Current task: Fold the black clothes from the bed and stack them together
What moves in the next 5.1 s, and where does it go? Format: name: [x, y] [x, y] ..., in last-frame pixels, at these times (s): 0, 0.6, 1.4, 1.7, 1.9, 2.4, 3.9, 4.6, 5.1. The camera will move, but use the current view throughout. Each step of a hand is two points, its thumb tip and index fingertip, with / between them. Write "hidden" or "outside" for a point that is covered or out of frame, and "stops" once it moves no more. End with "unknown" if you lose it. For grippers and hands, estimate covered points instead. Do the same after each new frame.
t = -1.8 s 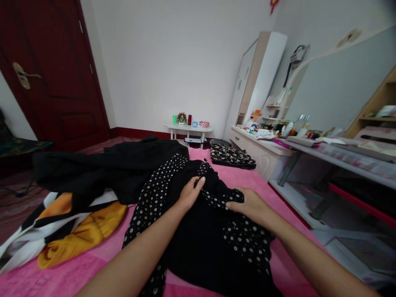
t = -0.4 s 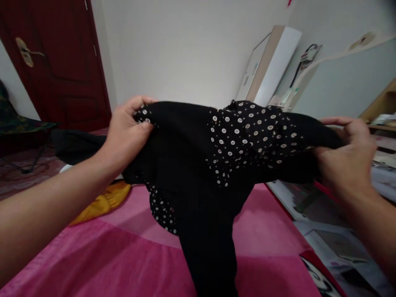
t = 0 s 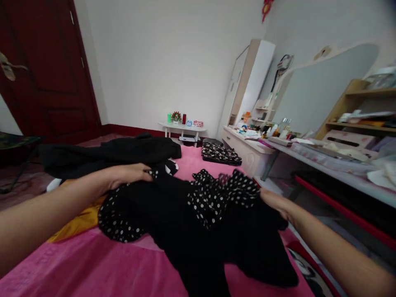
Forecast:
black dress with polka-dot sleeves: [198, 223] [199, 184] [196, 202] [196, 199] [195, 200] [195, 198] [196, 195] [199, 207] [200, 208]
left hand: [159, 181]/[158, 178] [168, 136]/[169, 133] [178, 211]/[183, 194] [158, 198]/[166, 196] [155, 189]/[159, 190] [152, 170]/[156, 169] [166, 220]/[177, 219] [137, 216]/[136, 224] [152, 235]/[149, 237]

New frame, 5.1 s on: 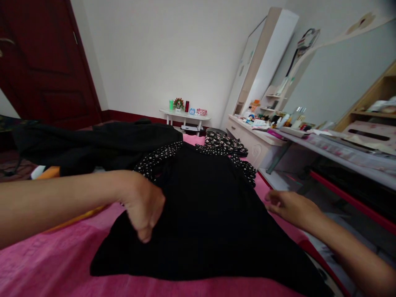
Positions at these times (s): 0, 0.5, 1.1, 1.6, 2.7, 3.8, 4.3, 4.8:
black dress with polka-dot sleeves: [203, 202] [201, 198] [200, 197] [200, 197] [209, 199] [209, 187] [205, 184] [202, 182]
left hand: [147, 233]/[144, 235] [193, 166]/[192, 161] [198, 171]/[195, 163] [202, 174]/[201, 167] unknown
right hand: [269, 208]/[266, 204] [213, 173]/[213, 166] [209, 176]/[210, 169] [206, 178]/[204, 171] [268, 167]/[268, 166] [231, 153]/[234, 150] [213, 149]/[213, 144] [192, 147]/[195, 141]

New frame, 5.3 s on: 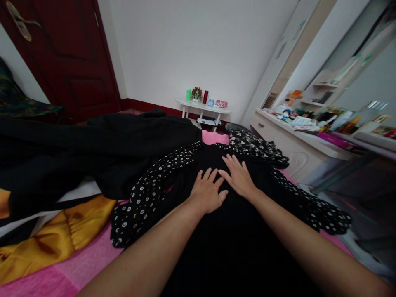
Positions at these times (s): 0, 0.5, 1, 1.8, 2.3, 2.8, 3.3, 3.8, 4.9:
black dress with polka-dot sleeves: [224, 208] [226, 217] [224, 224] stops
left hand: [229, 192]/[225, 178] [229, 193]/[225, 179] [231, 194]/[228, 178] [232, 200]/[229, 182] [233, 202]/[231, 185] unknown
right hand: [222, 169]/[225, 158] [233, 173]/[241, 167] [230, 186]/[233, 175] [235, 188]/[230, 178] stops

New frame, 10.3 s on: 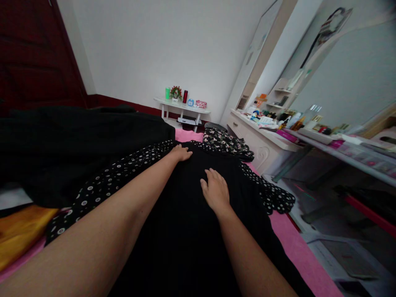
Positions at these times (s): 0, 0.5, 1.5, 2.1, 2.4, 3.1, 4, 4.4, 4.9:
black dress with polka-dot sleeves: [195, 205] [192, 217] [184, 237] [198, 242] [205, 257] [192, 221] [217, 210] [216, 205] [211, 195]
left hand: [193, 151]/[188, 148] [191, 171]/[185, 161] [84, 213]/[78, 189] [114, 139]/[126, 141] [234, 172]/[249, 165] [84, 271]/[73, 269] outside [203, 190]/[198, 172] [200, 194]/[198, 180]
right hand: [203, 179]/[206, 170] [202, 180]/[206, 171] [191, 220]/[186, 213] [192, 209]/[185, 208] [176, 234]/[168, 226] [191, 175]/[196, 159] [221, 157]/[221, 150] [218, 156]/[213, 149] [192, 149]/[190, 143]

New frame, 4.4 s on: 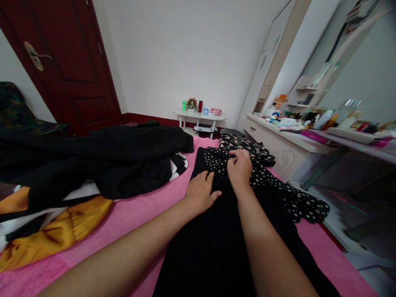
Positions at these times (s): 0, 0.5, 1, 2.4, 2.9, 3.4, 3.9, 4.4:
black dress with polka-dot sleeves: [234, 206] [229, 197] [230, 193] [231, 233] [234, 257] [236, 279] [243, 286] [239, 233]
left hand: [221, 192]/[215, 175] [218, 195]/[216, 182] [215, 192]/[218, 187] [200, 179]/[203, 166] [187, 234]/[194, 226] outside outside [219, 194]/[215, 181]
right hand: [234, 160]/[229, 153] [209, 155]/[207, 149] [207, 148]/[209, 152] [227, 268]/[188, 246] outside outside unknown

